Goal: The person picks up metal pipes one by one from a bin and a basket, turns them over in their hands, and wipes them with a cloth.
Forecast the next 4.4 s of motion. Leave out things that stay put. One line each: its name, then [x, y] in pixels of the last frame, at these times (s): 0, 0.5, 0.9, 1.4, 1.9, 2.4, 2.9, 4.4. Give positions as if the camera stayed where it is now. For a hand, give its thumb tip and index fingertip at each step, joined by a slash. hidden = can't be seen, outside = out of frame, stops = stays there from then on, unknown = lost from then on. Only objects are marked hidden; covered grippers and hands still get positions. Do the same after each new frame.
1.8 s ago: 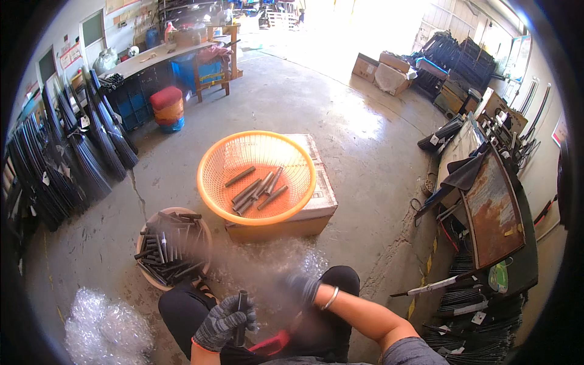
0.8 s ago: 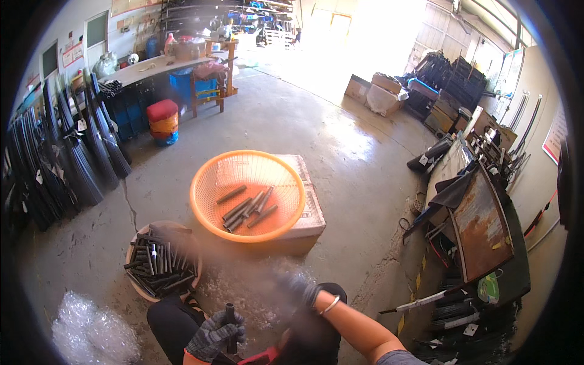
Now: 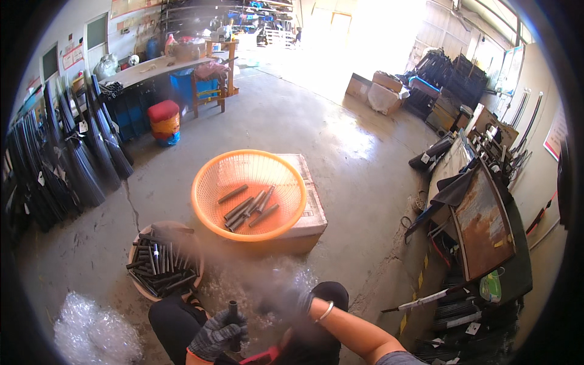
dark metal pipe: [235, 326] [236, 326] [236, 324] [240, 323] [219, 325] [225, 327] [223, 325] [241, 318]
left hand: [237, 328]/[241, 318] [235, 329]/[240, 317] [237, 327]/[242, 316] [239, 330]/[246, 317] [223, 332]/[227, 320] [228, 334]/[233, 322] [225, 334]/[229, 322] [248, 333]/[252, 321]
right hand: [260, 293]/[252, 282] [257, 298]/[254, 294] [256, 321]/[241, 310] [269, 305]/[260, 295] [282, 281]/[279, 276] [284, 281]/[275, 277] [287, 281]/[280, 276] [247, 314]/[242, 301]

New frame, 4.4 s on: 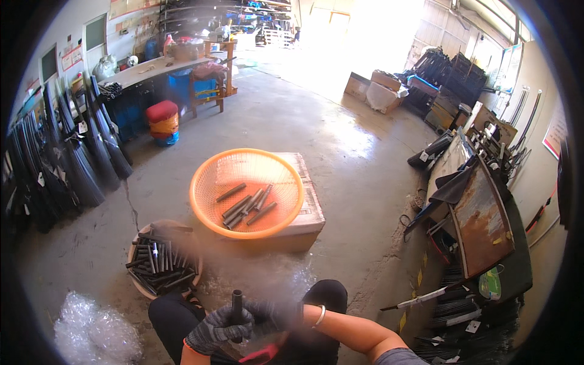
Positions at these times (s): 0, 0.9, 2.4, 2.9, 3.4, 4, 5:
dark metal pipe: [237, 315] [211, 318] [217, 318] [198, 314] [204, 305] [204, 302] [238, 293]
left hand: [244, 330]/[248, 318] [220, 328]/[222, 315] [224, 330]/[227, 317] [214, 332]/[216, 318] [220, 330]/[222, 314] [218, 329]/[222, 314] [242, 319]/[246, 303]
right hand: [244, 311]/[239, 298] [309, 259]/[305, 248] [300, 263]/[300, 249] [323, 244]/[323, 242] [311, 256]/[307, 255] [311, 262]/[307, 258] [261, 315]/[247, 295]

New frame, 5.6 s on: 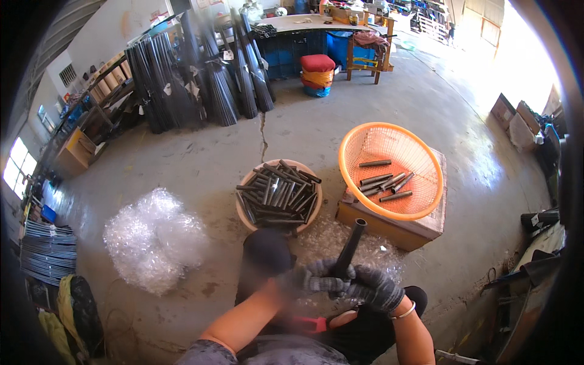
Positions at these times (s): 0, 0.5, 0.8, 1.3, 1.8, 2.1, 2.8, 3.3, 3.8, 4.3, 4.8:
dark metal pipe: [347, 255] [307, 235] [318, 234] [288, 227] [291, 226] [305, 230] [254, 211] [244, 209] [248, 204] [248, 204] hidden
left hand: [337, 287]/[350, 274] [322, 254]/[331, 244] [331, 251]/[341, 243] [306, 238]/[313, 228] [310, 239]/[316, 232] [328, 246]/[329, 238] [271, 219]/[276, 212] [252, 221]/[253, 224] [269, 217]/[271, 222] [262, 225]/[263, 226] [337, 186]/[339, 176]
right hand: [357, 287]/[356, 270] [407, 268]/[420, 247] [343, 283]/[360, 237] [401, 264]/[401, 263] [425, 267]/[437, 254] [331, 272]/[340, 246] [415, 270]/[425, 257] [394, 266]/[399, 255] [390, 270]/[393, 261] [389, 270]/[392, 262] [380, 269]/[384, 260]

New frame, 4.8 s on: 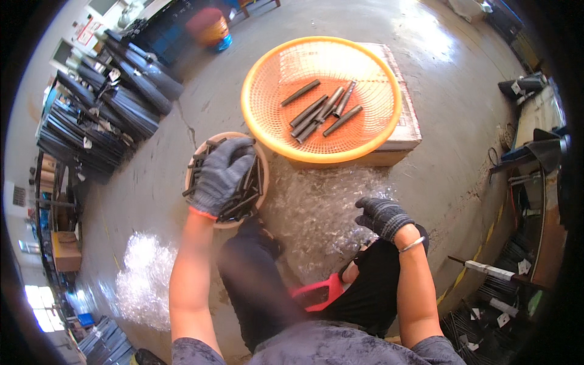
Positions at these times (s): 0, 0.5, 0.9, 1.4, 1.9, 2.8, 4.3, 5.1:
dark metal pipe: [342, 120] [344, 117] [357, 117] [327, 241] [299, 276] [241, 306] [270, 313] [275, 296]
left hand: [251, 159]/[249, 143] [329, 139]/[328, 135] [351, 125]/[358, 117] [338, 235]/[335, 209] [321, 286]/[308, 259] [239, 280]/[245, 262] [279, 299]/[274, 254] [289, 296]/[282, 273]
right hand: [361, 220]/[361, 205] [359, 218]/[360, 203] [358, 217]/[359, 203] [359, 215]/[361, 195] [322, 273]/[324, 264] [449, 200]/[448, 192] [284, 285]/[277, 275] [299, 285]/[294, 281]

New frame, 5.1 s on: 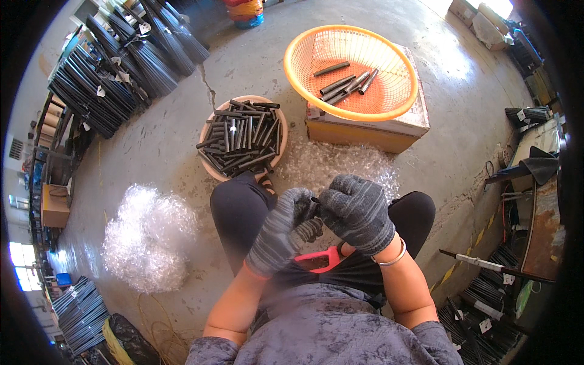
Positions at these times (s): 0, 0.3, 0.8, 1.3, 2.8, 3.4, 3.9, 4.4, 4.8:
dark metal pipe: [307, 217] [303, 232] [307, 223] [316, 207] [289, 223] [289, 227] [276, 234] [287, 228] [283, 237]
left hand: [318, 223]/[314, 198] [307, 215]/[312, 199] [318, 209]/[319, 192] [328, 212]/[322, 191] [305, 220]/[302, 197] [306, 228]/[295, 187] [280, 236]/[295, 188] [293, 221]/[296, 189] [286, 227]/[297, 198]
right hand: [330, 210]/[328, 202] [336, 202]/[339, 198] [341, 201]/[342, 186] [341, 202]/[341, 194] [346, 195]/[345, 187] [335, 193]/[336, 188] [380, 192]/[381, 191] [403, 174]/[400, 150] [359, 177]/[359, 174]

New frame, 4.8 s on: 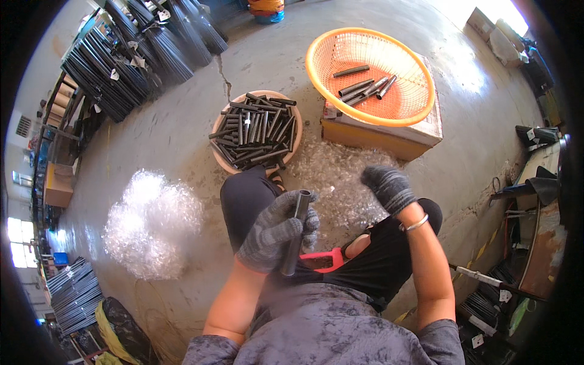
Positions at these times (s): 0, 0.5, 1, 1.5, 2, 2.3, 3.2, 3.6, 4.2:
dark metal pipe: [296, 233] [310, 232] [308, 231] [314, 231] [328, 227] [318, 226] [330, 221] [324, 219] [305, 215]
left hand: [300, 223]/[311, 195] [320, 227]/[329, 206] [320, 229]/[329, 208] [324, 230]/[332, 206] [332, 232]/[341, 208] [327, 233]/[336, 212] [332, 233]/[340, 213] [327, 233]/[338, 214] [313, 231]/[322, 211]
right hand: [371, 180]/[371, 177] [383, 188]/[382, 183] [392, 185]/[389, 175] [379, 187]/[375, 172] [360, 217]/[348, 198] [386, 193]/[382, 178] [368, 212]/[357, 190] [356, 214]/[345, 196] [398, 171]/[394, 167]

